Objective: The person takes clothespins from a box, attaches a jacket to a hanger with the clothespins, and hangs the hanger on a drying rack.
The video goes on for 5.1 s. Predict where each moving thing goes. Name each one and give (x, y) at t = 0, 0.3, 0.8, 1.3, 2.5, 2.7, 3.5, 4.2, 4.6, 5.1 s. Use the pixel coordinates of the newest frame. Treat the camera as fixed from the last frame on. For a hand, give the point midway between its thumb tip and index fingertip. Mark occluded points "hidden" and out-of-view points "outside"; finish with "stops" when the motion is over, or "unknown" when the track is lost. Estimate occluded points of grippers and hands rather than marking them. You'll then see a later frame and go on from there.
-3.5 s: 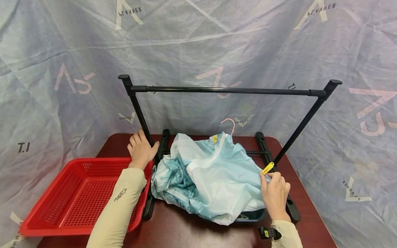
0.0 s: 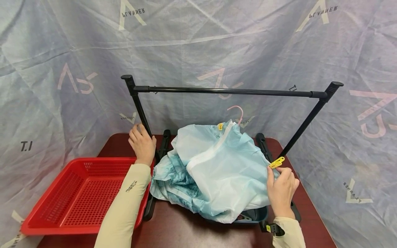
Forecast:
light blue jacket on a pink hanger with yellow clothespins: (223, 169) (223, 168) (222, 166) (222, 164) (222, 160) stops
right hand: (275, 170) (275, 169) (276, 167) (277, 165) (279, 161) (279, 160) (278, 156) (276, 154) stops

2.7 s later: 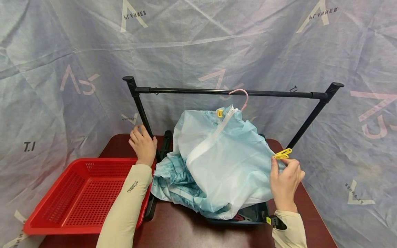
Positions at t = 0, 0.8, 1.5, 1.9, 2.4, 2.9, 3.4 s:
right hand: (280, 161) (279, 156) (277, 155) (276, 154) (275, 154) stops

